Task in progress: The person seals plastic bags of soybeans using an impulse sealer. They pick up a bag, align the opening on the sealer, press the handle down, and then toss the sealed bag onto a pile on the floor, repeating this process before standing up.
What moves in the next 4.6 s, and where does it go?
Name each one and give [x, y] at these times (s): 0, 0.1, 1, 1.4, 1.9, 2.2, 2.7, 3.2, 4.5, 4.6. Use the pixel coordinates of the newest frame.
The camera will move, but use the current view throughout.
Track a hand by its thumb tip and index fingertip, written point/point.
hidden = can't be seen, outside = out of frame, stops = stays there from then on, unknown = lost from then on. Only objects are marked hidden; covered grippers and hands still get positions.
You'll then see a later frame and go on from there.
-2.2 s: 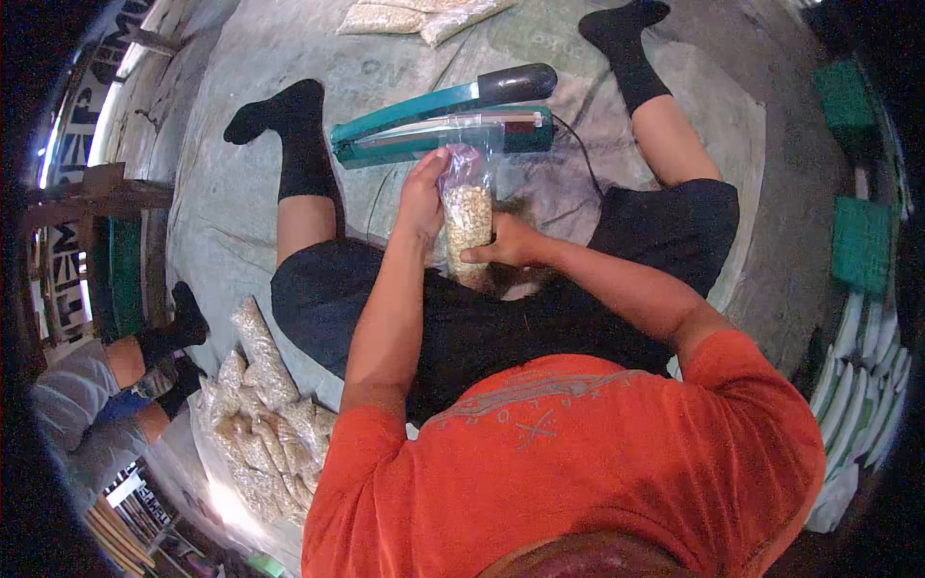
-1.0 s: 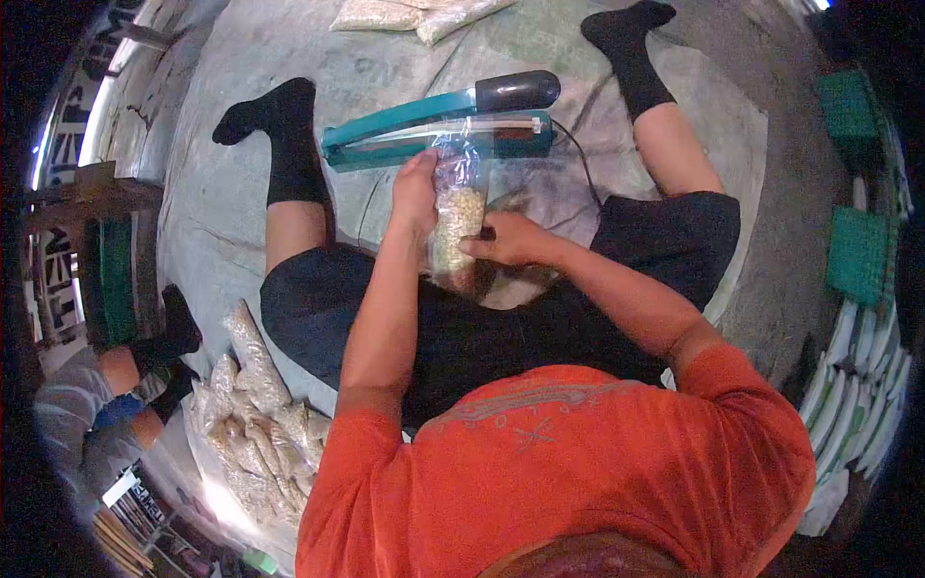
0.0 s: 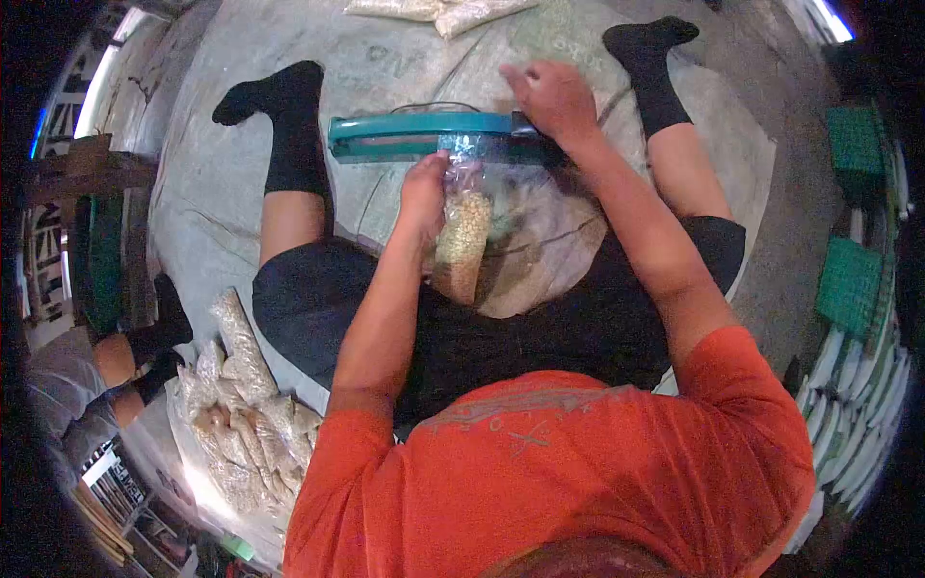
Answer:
clear plastic bag of soybeans: [462, 228] [464, 227] [463, 223] [462, 230] [463, 231] [461, 236] [460, 232] [455, 269] [475, 312] [472, 319]
left hand: [444, 149]/[464, 152] [445, 150]/[465, 153] [448, 151]/[463, 154] [448, 153]/[459, 154] [449, 150]/[464, 151] [445, 151]/[462, 151] [446, 149]/[463, 152] [342, 255]/[386, 218] [384, 258]/[402, 236] [369, 260]/[400, 238]
right hand: [501, 80]/[528, 77] [505, 71]/[527, 66] [507, 64]/[529, 49] [487, 102]/[507, 63] [479, 89]/[502, 74] [518, 230]/[528, 209] [494, 136]/[502, 122] [487, 318]/[472, 281] [554, 360]/[541, 339] [555, 373]/[540, 347]

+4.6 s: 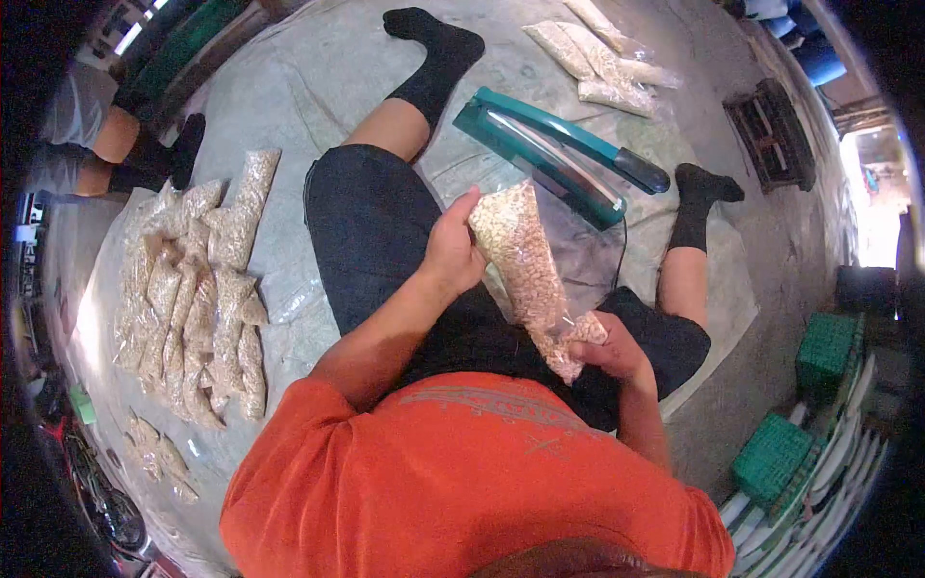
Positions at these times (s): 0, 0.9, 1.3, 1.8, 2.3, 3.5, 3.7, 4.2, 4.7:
clear plastic bag of soybeans: [530, 275] [100, 270] hidden hidden hidden hidden hidden hidden hidden
clear plastic bag of soybeans: [594, 53] [594, 53] [594, 53] [642, 43] [772, 248] [592, 278] [590, 279] [588, 275] [580, 267]
left hand: [479, 186]/[512, 187] [85, 289]/[76, 286] [402, 143]/[384, 114] [406, 127]/[390, 106] [605, 223]/[613, 190] [584, 243]/[576, 239] [572, 230]/[571, 227] [565, 228]/[562, 224] [579, 228]/[583, 237]
right hand: [573, 347]/[560, 329] [699, 215]/[666, 203] [646, 107]/[635, 113] [686, 44]/[692, 57] [778, 229]/[786, 239] [625, 263]/[617, 252] [624, 264]/[615, 260] [626, 267]/[627, 261] [594, 266]/[610, 240]

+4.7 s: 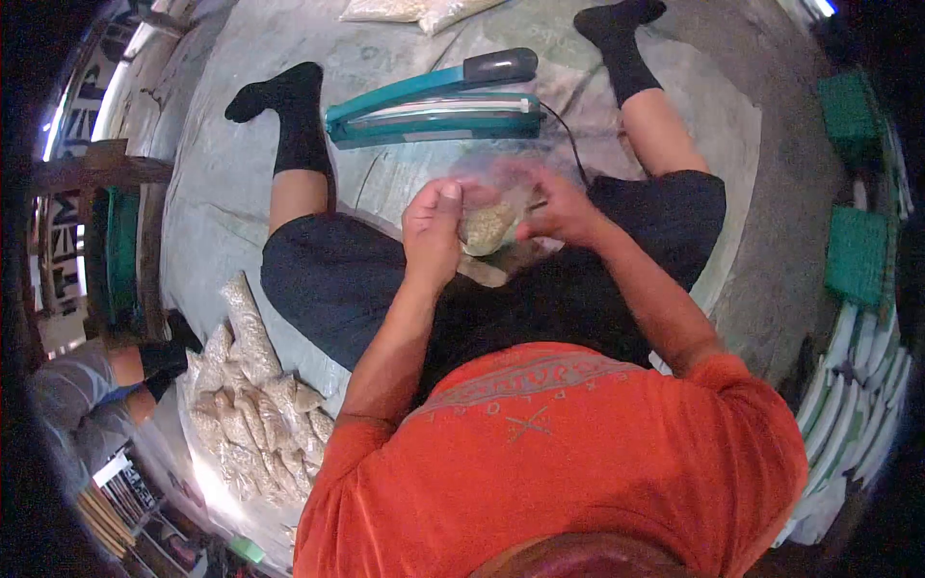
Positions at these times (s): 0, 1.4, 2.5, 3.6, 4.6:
teal impulse sealer with black handle: [434, 103] [434, 103] [427, 103] [425, 114] [415, 107]
clear plastic bag of soybeans: [488, 217] [449, 189] [447, 196] [445, 188] [442, 186]
left hand: [458, 182]/[477, 182] [431, 121]/[447, 123] [426, 119]/[443, 122] [425, 120]/[440, 122] [420, 120]/[436, 119]
right hand: [512, 200]/[512, 161] [445, 218]/[446, 207] [443, 27]/[475, 12] [485, 44]/[502, 31] [477, 52]/[494, 28]

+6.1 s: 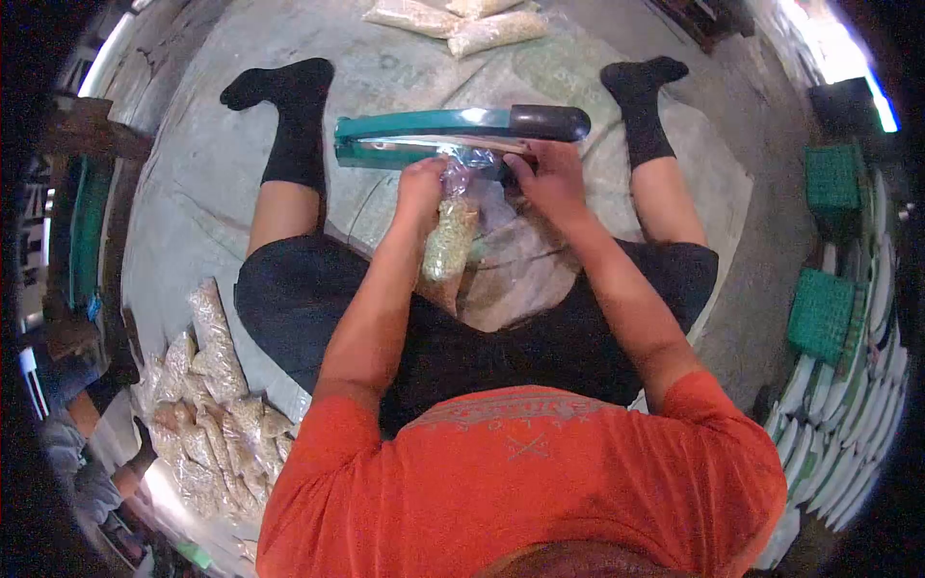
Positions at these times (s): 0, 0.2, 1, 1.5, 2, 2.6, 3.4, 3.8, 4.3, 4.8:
clear plastic bag of soybeans: [452, 236] [450, 235] [471, 307] [444, 295] [151, 499] hidden hidden hidden hidden hidden
clear plastic bag of soybeans: [497, 30] [497, 30] [497, 30] [497, 30] [497, 30] [498, 33] [757, 89] [540, 281] [535, 295] [551, 299]
left hand: [449, 152]/[460, 159] [445, 152]/[459, 158] [376, 252]/[438, 227] [377, 252]/[383, 230] [153, 511]/[148, 519] [279, 217]/[250, 204] [366, 211]/[343, 186] [516, 225]/[506, 196] [513, 255]/[510, 249] [520, 263]/[514, 261]
right hand: [516, 145]/[529, 142] [496, 154]/[509, 148] [489, 339]/[487, 327] [523, 352]/[519, 335] [592, 180]/[587, 176] [543, 13]/[539, 23] [796, 45]/[786, 44] [586, 231]/[588, 212] [574, 247]/[576, 230] [584, 250]/[577, 238]

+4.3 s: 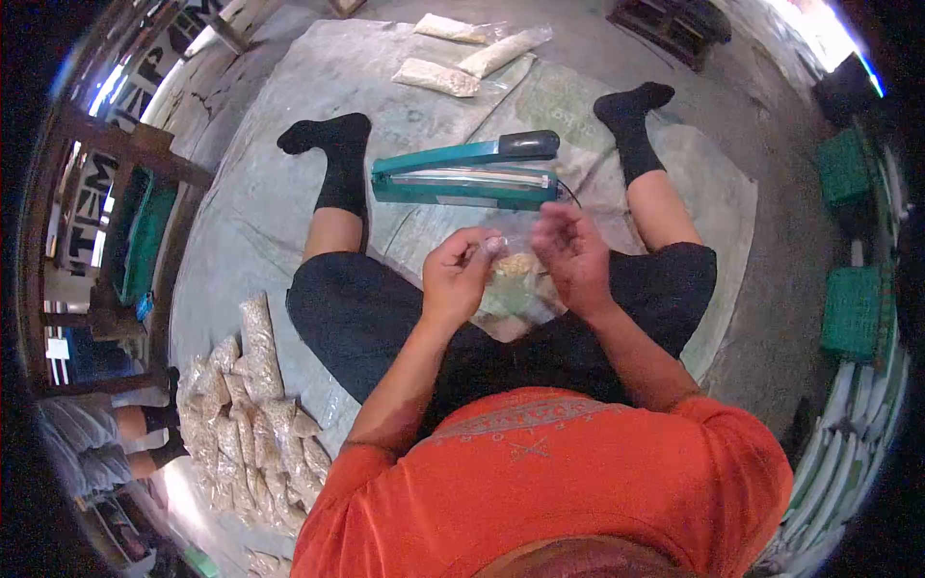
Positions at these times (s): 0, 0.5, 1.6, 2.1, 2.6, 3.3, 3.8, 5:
clear plastic bag of soybeans: [515, 269] [525, 266] [520, 265] [508, 270] [483, 258] [477, 252] stops
left hand: [495, 239]/[494, 236] [495, 238]/[492, 239] [489, 240]/[493, 235] [485, 225]/[498, 224] [458, 191]/[474, 194] stops
right hand: [542, 228]/[544, 216] [547, 225]/[544, 221] [548, 228]/[544, 220] [510, 275]/[500, 258] [480, 298]/[481, 270] [470, 280]/[470, 259] [491, 250]/[500, 232] [512, 123]/[531, 111]

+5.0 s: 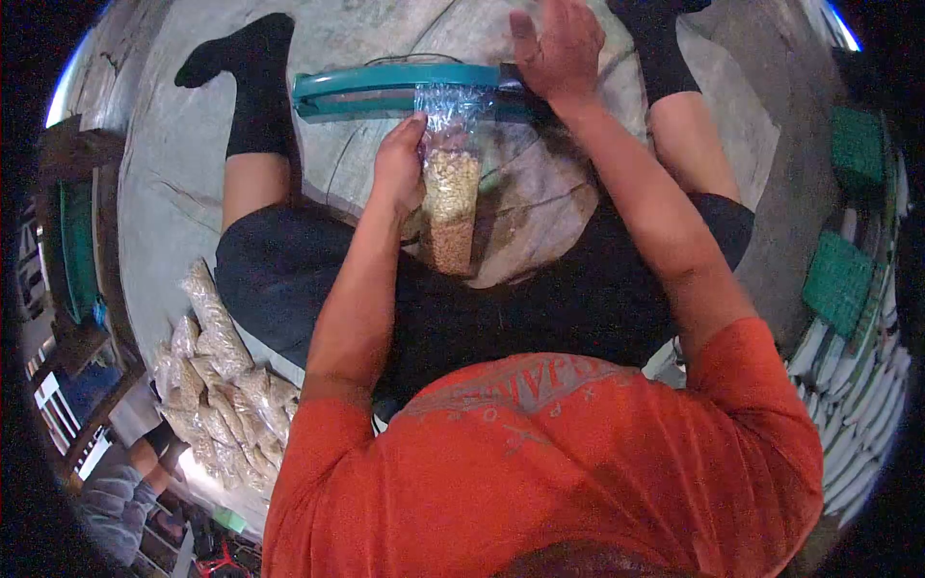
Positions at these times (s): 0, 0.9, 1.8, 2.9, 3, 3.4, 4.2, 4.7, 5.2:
teal impulse sealer with black handle: [419, 88] [416, 88] [416, 84] [428, 73] stops
clear plastic bag of soybeans: [452, 191] [450, 190] [449, 195] [448, 194] [447, 194] [474, 223] [465, 278] [448, 273] [444, 292]
left hand: [420, 114]/[446, 111] [420, 112]/[444, 110] [422, 113]/[442, 111] [421, 111]/[445, 110] [419, 111]/[444, 111] [434, 169]/[464, 169] [359, 210]/[403, 187] [366, 247]/[365, 216] [455, 270]/[434, 225]
right hand: [511, 13]/outside [506, 21]/outside [478, 20]/[510, 13] [470, 86]/[488, 77] [471, 82]/[487, 73] [496, 241]/[502, 171] [504, 337]/[493, 301] [538, 313]/[533, 287] [457, 313]/[453, 262]

